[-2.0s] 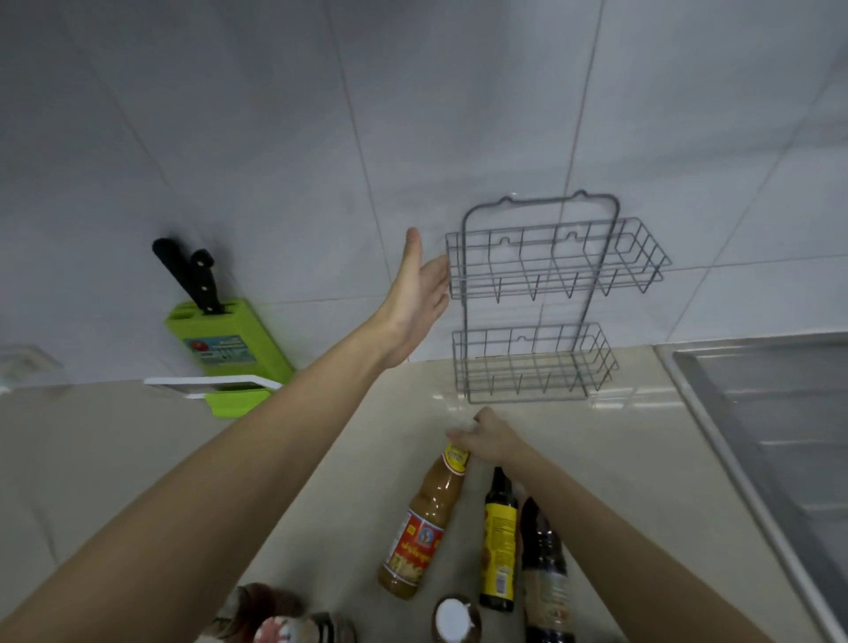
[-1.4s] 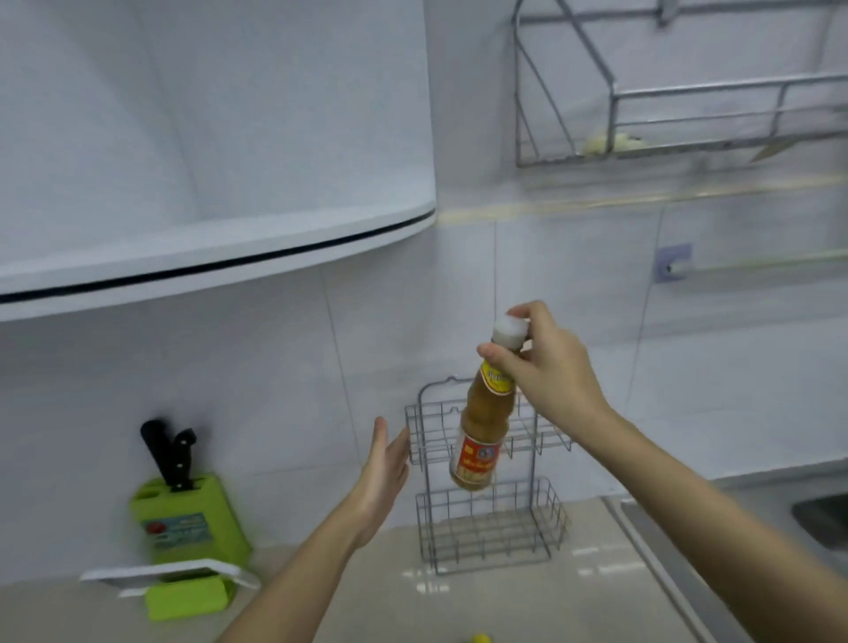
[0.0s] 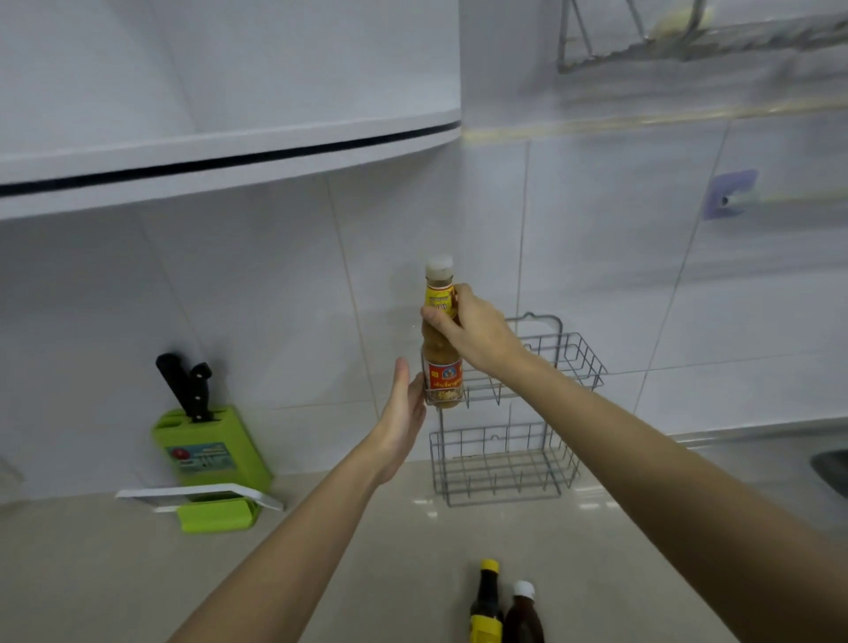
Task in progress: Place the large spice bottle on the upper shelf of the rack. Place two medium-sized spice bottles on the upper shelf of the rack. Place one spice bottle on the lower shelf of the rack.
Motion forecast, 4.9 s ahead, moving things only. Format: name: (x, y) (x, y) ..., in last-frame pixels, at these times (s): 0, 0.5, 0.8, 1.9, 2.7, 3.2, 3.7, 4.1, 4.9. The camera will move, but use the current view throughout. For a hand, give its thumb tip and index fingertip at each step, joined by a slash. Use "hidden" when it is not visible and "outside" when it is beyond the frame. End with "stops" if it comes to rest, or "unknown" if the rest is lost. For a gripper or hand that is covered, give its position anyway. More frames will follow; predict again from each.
Maggi bottle with yellow cap and label: (486, 615) (486, 615) (491, 604) outside (468, 417) (486, 336) (488, 357) (482, 358) (479, 352)
dark brown sauce bottle with white cap: (523, 624) (523, 624) outside (564, 618) (575, 418) (543, 324) (517, 344) stops
left hand: (401, 360)/(424, 372) (465, 570)/(451, 587) (505, 582)/(471, 591) (445, 575)/(451, 564) (445, 341)/(446, 335) (483, 288)/(482, 283) (497, 295)/(492, 293) (493, 297)/(486, 296) outside
right hand: (428, 309)/(449, 302) (514, 580)/(557, 581) (520, 614)/(556, 632) (524, 527)/(543, 516) (564, 338)/(581, 332) (539, 279)/(551, 274) (512, 310)/(513, 301) (510, 307)/(515, 300) outside

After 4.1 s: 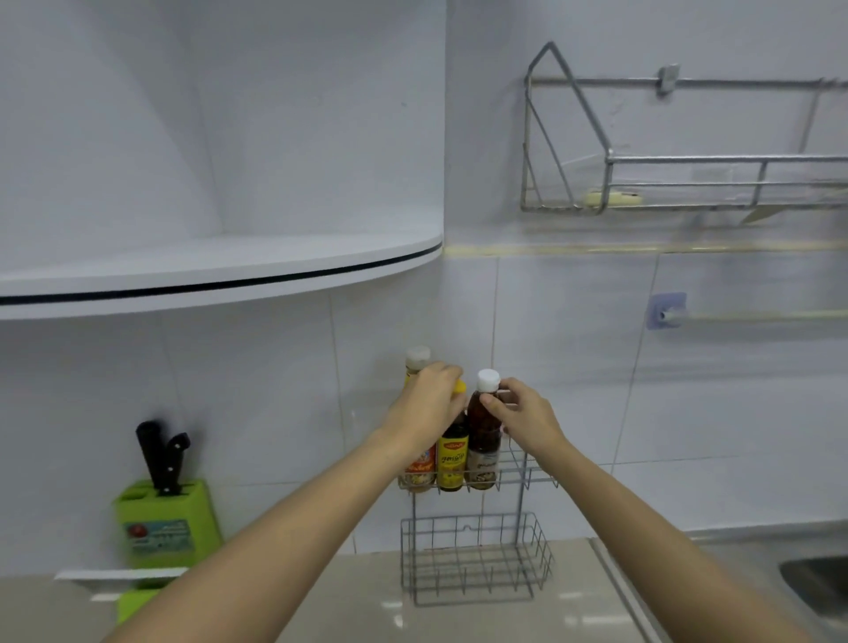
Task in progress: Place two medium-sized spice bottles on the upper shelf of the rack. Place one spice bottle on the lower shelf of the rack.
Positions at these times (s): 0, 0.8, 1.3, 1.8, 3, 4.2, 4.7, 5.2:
red sauce bottle with gold cap: outside outside outside outside outside outside (461, 558) (428, 534)
left hand: (464, 387)/(459, 385) outside outside outside outside outside (322, 595)/(326, 598) (390, 528)/(400, 540)
right hand: (481, 396)/(485, 390) outside outside outside outside (191, 636)/(219, 621) (507, 544)/(506, 560) (436, 503)/(445, 498)

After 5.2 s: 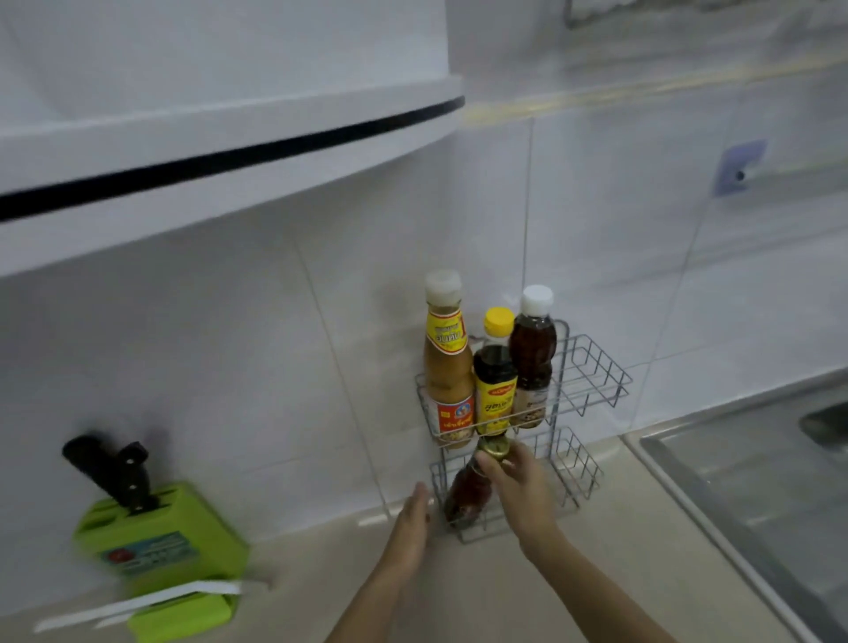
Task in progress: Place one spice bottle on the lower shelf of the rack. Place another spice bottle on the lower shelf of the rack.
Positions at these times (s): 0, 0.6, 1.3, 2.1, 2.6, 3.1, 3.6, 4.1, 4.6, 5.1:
red sauce bottle with gold cap: (473, 485) (458, 496) (458, 490) stops
dark sauce bottle with red and white cap: outside outside outside outside outside outside outside (563, 478) (504, 479) (494, 485)
left hand: (427, 487)/(438, 493) (435, 482)/(448, 484) outside outside outside outside outside (425, 573)/(432, 576) (439, 503)/(444, 501) (451, 495)/(454, 492)
right hand: (479, 454)/(488, 446) (447, 459)/(455, 438) outside outside outside outside (455, 628)/(471, 607) (604, 453)/(620, 457) (511, 452)/(513, 437) (489, 464)/(490, 455)

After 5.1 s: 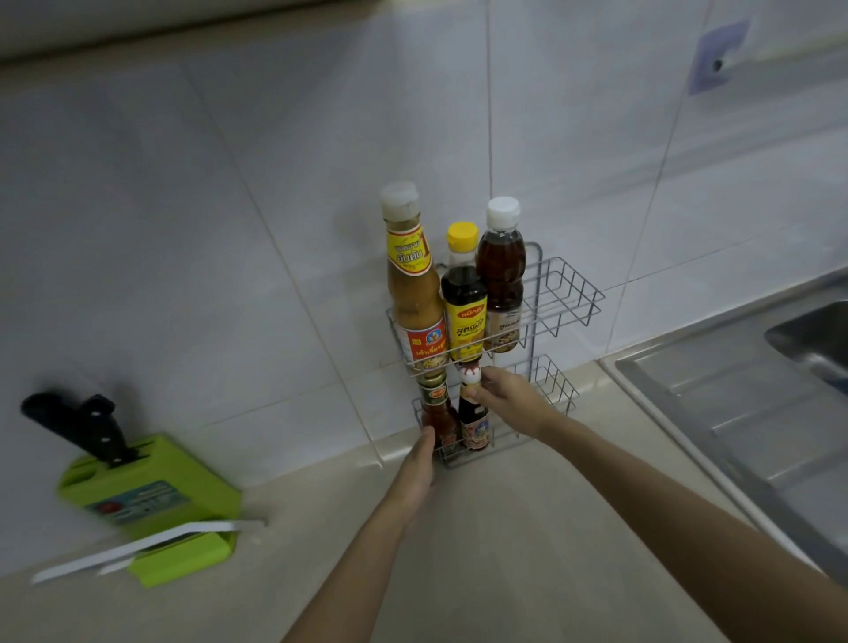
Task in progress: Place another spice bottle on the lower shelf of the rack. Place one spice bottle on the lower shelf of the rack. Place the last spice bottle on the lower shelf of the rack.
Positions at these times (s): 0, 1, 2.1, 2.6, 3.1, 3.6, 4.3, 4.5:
orange chili sauce bottle with yellow label and white cap: hidden outside outside (584, 485) (558, 374) (509, 397) (508, 406) (508, 406)
left hand: (431, 423)/(435, 421) outside outside (448, 549)/(453, 547) (425, 469)/(427, 465) (436, 426)/(434, 421) (528, 570)/(526, 543) outside
right hand: (467, 391)/(469, 383) outside (469, 630)/(460, 580) (625, 436)/(638, 422) (590, 353)/(604, 345) (508, 369)/(509, 355) (644, 511)/(637, 501) outside

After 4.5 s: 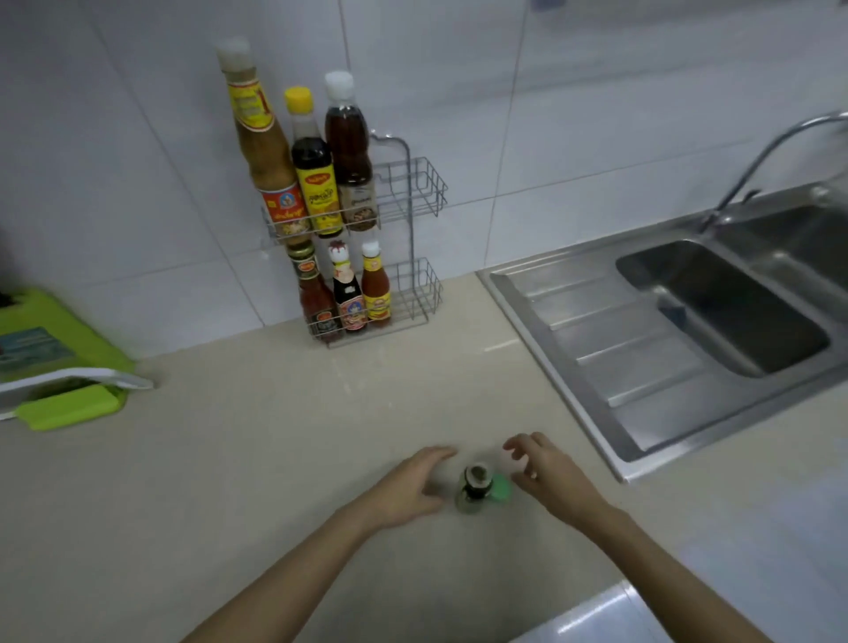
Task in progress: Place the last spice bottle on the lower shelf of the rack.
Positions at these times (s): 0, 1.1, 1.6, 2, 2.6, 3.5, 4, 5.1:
small green bottle with green flip cap: (474, 487) (426, 478) (396, 454) (426, 480) (424, 445) (402, 439) (405, 351) (401, 284)
left hand: (442, 504)/(454, 454) (447, 495)/(441, 455) (418, 461)/(414, 434) (443, 476)/(443, 460) (438, 446)/(444, 439) (417, 429)/(413, 433) (405, 355)/(398, 361) (307, 304)/(311, 306)
right hand: (517, 473)/(508, 451) (451, 441)/(429, 412) (402, 399)/(382, 363) (403, 393)/(424, 397) (424, 348)/(442, 385) (396, 372)/(429, 373) (405, 313)/(408, 316) (393, 279)/(399, 273)

